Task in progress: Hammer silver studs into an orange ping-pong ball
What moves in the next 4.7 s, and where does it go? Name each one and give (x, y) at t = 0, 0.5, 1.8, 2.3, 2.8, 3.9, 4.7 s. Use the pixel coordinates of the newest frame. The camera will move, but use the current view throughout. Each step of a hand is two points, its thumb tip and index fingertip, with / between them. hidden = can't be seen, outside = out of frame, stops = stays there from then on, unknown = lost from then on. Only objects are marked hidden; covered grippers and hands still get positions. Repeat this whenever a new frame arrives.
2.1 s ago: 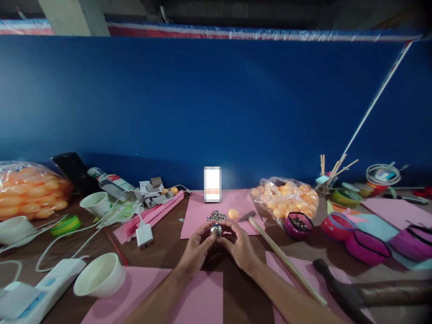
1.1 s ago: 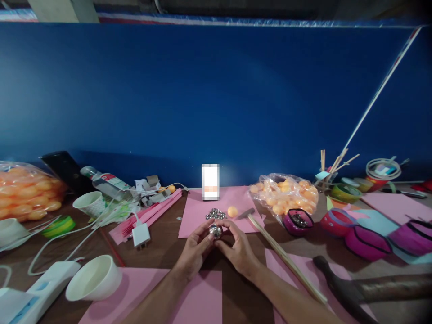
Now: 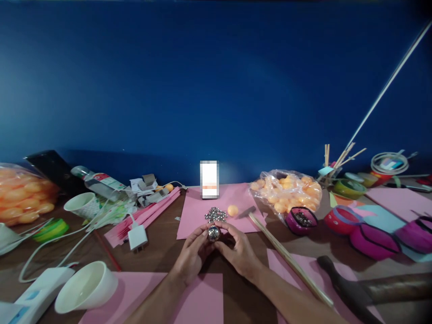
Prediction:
ball fully covered in silver studs: (214, 233) (216, 232) (216, 234) (213, 234) (215, 234) (214, 237) (202, 239)
left hand: (208, 232)/(212, 224) (208, 232)/(212, 224) (208, 233)/(214, 220) (205, 232)/(212, 221) (206, 232)/(213, 221) (209, 235)/(214, 222) (199, 227)/(210, 225)
right hand: (219, 243)/(217, 224) (219, 240)/(217, 222) (219, 240)/(216, 229) (220, 236)/(216, 228) (218, 242)/(215, 226) (215, 244)/(213, 232) (217, 242)/(216, 224)

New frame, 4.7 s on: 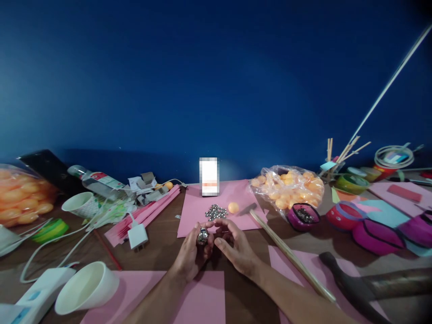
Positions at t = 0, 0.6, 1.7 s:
ball fully covered in silver studs: (203, 237) (205, 235) (214, 231)
left hand: (199, 225)/(211, 223) (204, 228)/(205, 217) (209, 231)/(212, 220)

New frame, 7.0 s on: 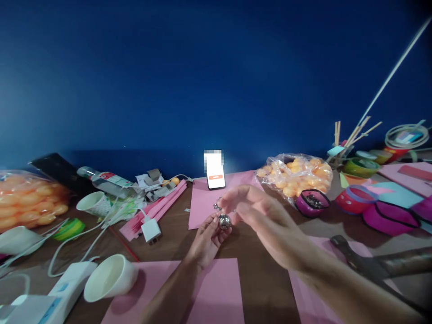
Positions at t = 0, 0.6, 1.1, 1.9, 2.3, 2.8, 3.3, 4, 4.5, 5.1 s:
left hand: (217, 218)/(221, 215) (219, 220)/(221, 213) (218, 219)/(223, 214) (219, 223)/(228, 218) (213, 219)/(230, 217) (218, 223)/(229, 221) stops
right hand: (242, 207)/(227, 204) (229, 225)/(223, 211) (228, 228)/(226, 210) (223, 238)/(218, 220) (225, 236)/(221, 217) (227, 232)/(224, 213) (227, 234)/(223, 214) stops

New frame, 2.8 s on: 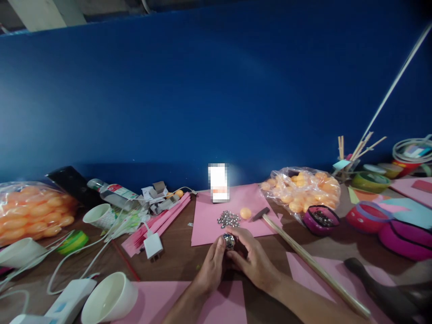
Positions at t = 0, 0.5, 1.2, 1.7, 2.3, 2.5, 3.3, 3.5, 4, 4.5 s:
ball fully covered in silver studs: (229, 241) (228, 242) (231, 244) (231, 245) (230, 244) (230, 245) (227, 248) (221, 248) (215, 256) (228, 245)
right hand: (232, 251)/(228, 229) (232, 253)/(228, 231) (233, 253)/(228, 231) (232, 255)/(227, 236) (232, 254)/(226, 234) (232, 254)/(224, 236) (234, 256)/(223, 239) (230, 265)/(223, 234) (229, 266)/(228, 232) (231, 260)/(228, 230)

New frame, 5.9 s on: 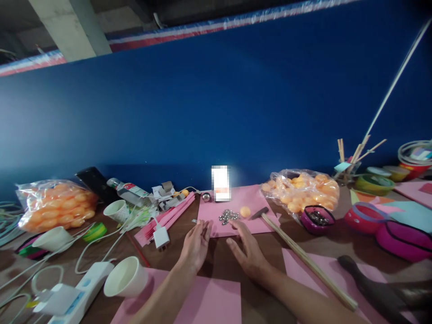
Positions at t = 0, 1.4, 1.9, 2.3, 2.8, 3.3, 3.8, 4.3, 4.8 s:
partly studded orange ping-pong ball: (245, 212) (214, 213) (209, 212) (202, 202) (206, 200) (221, 219) (220, 223) stops
left hand: (205, 222)/(204, 224) (218, 213)/(217, 209) (213, 212)/(211, 207) (206, 203)/(205, 200) (210, 199)/(209, 197) (224, 220)/(223, 214) (222, 225)/(221, 217) (213, 223)/(219, 221) (215, 224)/(215, 213)
right hand: (232, 241)/(231, 223) (226, 251)/(229, 267) (226, 252)/(228, 267) (226, 253)/(230, 268) (226, 252)/(230, 268) (225, 253)/(228, 266) (198, 299)/(209, 295) (229, 226)/(225, 225) unknown

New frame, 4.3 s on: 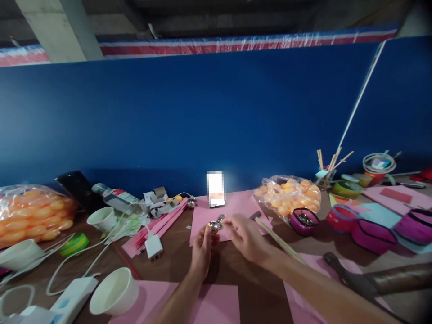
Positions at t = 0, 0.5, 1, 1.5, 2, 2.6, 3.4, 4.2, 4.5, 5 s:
partly studded orange ping-pong ball: (213, 228) (214, 227) (213, 227) (219, 230) (218, 230) (221, 229) stops
left hand: (210, 228)/(215, 226) (212, 229)/(210, 218) (216, 230)/(213, 218) (217, 232)/(218, 224) (221, 234)/(218, 224) (220, 233)/(216, 222) (224, 237)/(221, 223) stops

